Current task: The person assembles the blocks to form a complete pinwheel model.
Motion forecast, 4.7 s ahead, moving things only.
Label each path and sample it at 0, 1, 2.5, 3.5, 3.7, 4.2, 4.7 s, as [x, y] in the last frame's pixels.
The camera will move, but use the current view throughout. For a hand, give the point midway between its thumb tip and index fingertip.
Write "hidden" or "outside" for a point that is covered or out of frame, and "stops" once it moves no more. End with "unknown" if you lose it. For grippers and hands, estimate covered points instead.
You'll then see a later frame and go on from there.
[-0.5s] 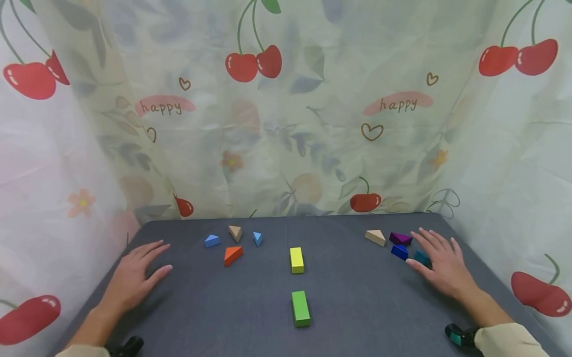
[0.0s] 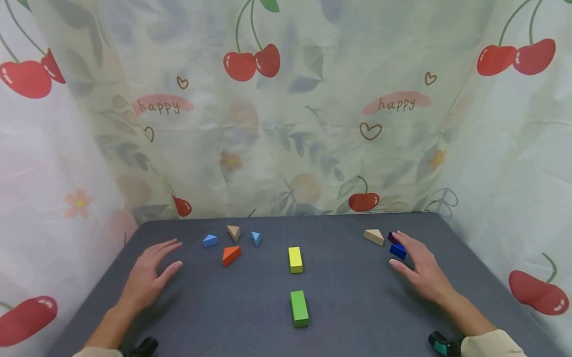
left hand: [186, 251] [215, 253] [256, 255] [281, 254] [285, 254] [291, 253] [296, 253]
right hand: [387, 244] [365, 248] [324, 276] [305, 293] [303, 294] stops

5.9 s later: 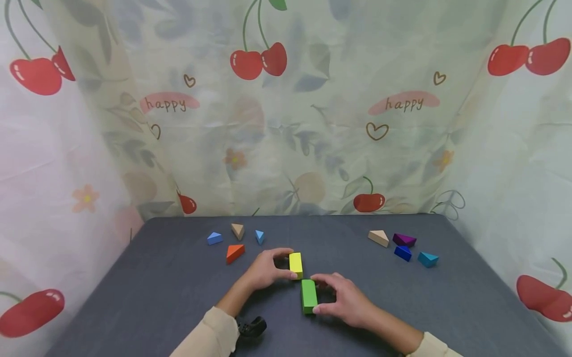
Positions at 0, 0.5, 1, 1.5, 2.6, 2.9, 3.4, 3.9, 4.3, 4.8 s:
left hand: [296, 259] [298, 266] [297, 263] [299, 264] [300, 263] [300, 264] [303, 268] [307, 277] stops

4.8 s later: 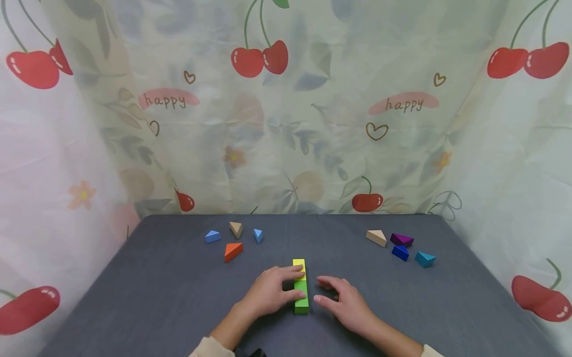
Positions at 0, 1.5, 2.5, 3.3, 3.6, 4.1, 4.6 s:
dark blue triangular block: [400, 253] [400, 253] [400, 253] [400, 253] [399, 252] [395, 249] [383, 243]
right hand: [313, 282] [360, 249] [389, 244] [394, 245] [393, 248] [389, 245] [377, 238]

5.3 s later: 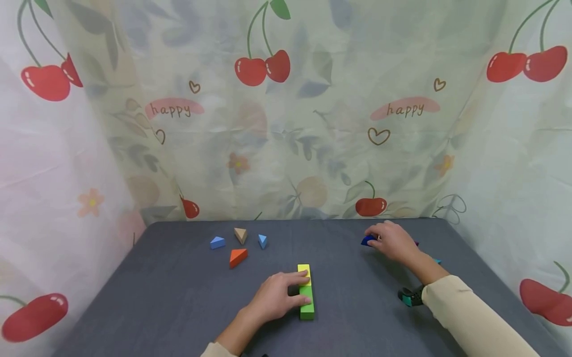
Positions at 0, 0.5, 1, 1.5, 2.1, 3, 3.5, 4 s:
dark blue triangular block: [368, 240] [351, 239] [336, 250] [326, 257] [322, 257] [316, 258] [310, 259] [306, 260]
right hand: [364, 238] [347, 238] [331, 248] [321, 253] [317, 250] [313, 252] [308, 253] [305, 254]

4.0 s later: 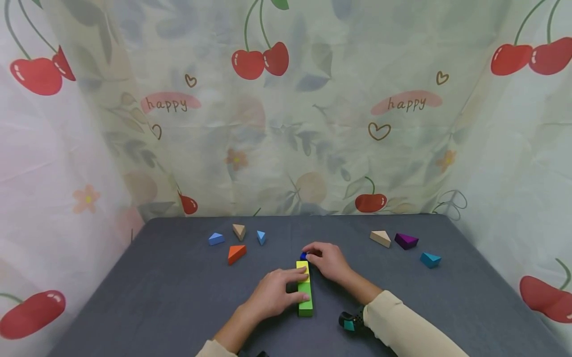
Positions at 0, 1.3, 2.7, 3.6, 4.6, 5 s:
right hand: [304, 250] [296, 250] [301, 249] [333, 250] [373, 250] [385, 241]

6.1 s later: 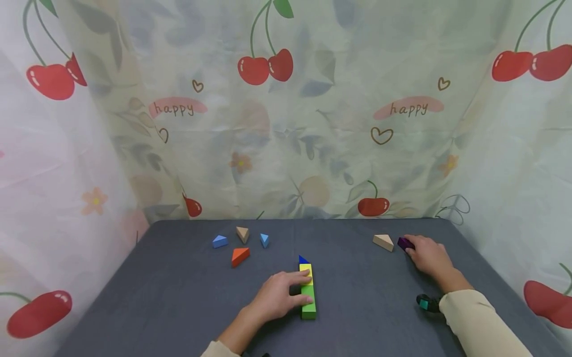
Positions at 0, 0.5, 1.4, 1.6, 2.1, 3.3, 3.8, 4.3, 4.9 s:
purple triangular block: [406, 243] [405, 243] [388, 234] [382, 233] [369, 232] [337, 238] [328, 242] [319, 247] [315, 252]
right hand: [400, 240] [397, 241] [382, 232] [376, 231] [364, 232] [334, 238] [324, 242] [317, 247] [312, 250]

